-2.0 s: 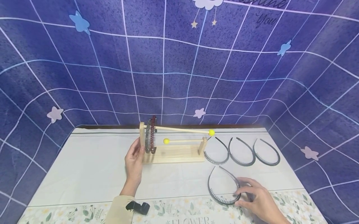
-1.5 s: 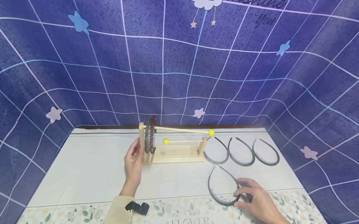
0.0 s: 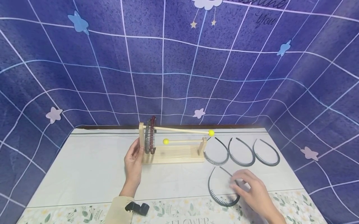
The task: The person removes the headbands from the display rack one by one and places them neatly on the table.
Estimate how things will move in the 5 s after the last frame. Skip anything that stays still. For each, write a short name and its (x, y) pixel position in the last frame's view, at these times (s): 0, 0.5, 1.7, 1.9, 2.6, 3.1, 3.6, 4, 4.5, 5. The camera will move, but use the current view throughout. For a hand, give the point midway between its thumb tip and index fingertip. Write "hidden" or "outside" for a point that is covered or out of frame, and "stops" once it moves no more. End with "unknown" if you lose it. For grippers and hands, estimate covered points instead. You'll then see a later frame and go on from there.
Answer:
right hand: (227, 183) (221, 172) (194, 157) (187, 155) (164, 154) (156, 147) (150, 143) (147, 143) stops

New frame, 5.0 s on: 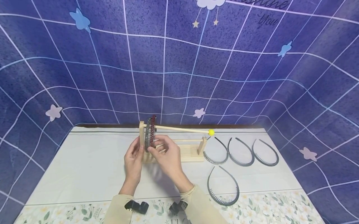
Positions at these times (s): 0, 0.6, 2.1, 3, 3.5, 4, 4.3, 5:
dark red toothed headband: (153, 133) (154, 132) (162, 129) (172, 127) (178, 127) (188, 127) (194, 128) (208, 129)
right hand: (147, 143) (149, 142) (159, 138) (171, 137) (178, 137) (188, 138) (195, 140) (209, 142)

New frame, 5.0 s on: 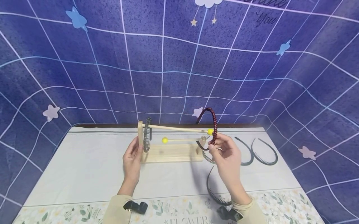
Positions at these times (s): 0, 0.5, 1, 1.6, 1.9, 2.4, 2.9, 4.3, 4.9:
dark red toothed headband: (207, 129) (214, 130) (222, 131) (228, 136) (236, 139) (242, 144) (247, 147) (259, 158) (263, 163)
right hand: (208, 141) (215, 142) (223, 143) (229, 147) (231, 151) (240, 155) (249, 158) (260, 177) (265, 182)

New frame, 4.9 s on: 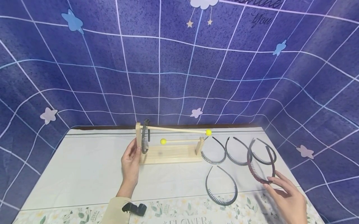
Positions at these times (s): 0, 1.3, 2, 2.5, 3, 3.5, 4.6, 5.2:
dark red toothed headband: (261, 162) (262, 177) (256, 184) (254, 185) stops
right hand: (263, 182) (269, 193) (266, 199) (264, 200) (262, 201) (262, 203) (258, 187) (248, 176)

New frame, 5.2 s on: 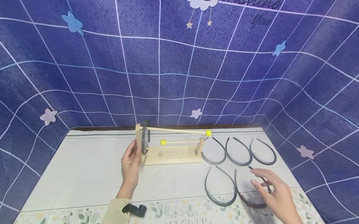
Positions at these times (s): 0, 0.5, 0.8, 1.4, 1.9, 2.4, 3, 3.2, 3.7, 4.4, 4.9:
right hand: (248, 176) (236, 168) (224, 164) (200, 160) (187, 158) (175, 155) (163, 153) (159, 152) (152, 150) (140, 145) (139, 144)

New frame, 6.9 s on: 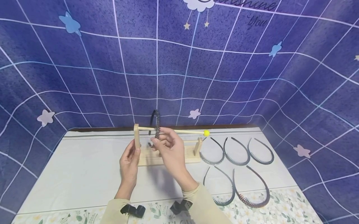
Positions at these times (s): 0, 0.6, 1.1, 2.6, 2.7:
black toothed headband: (155, 129) (159, 127) (168, 126) (197, 126) (199, 126)
right hand: (150, 135) (156, 134) (164, 132) (196, 131) (198, 130)

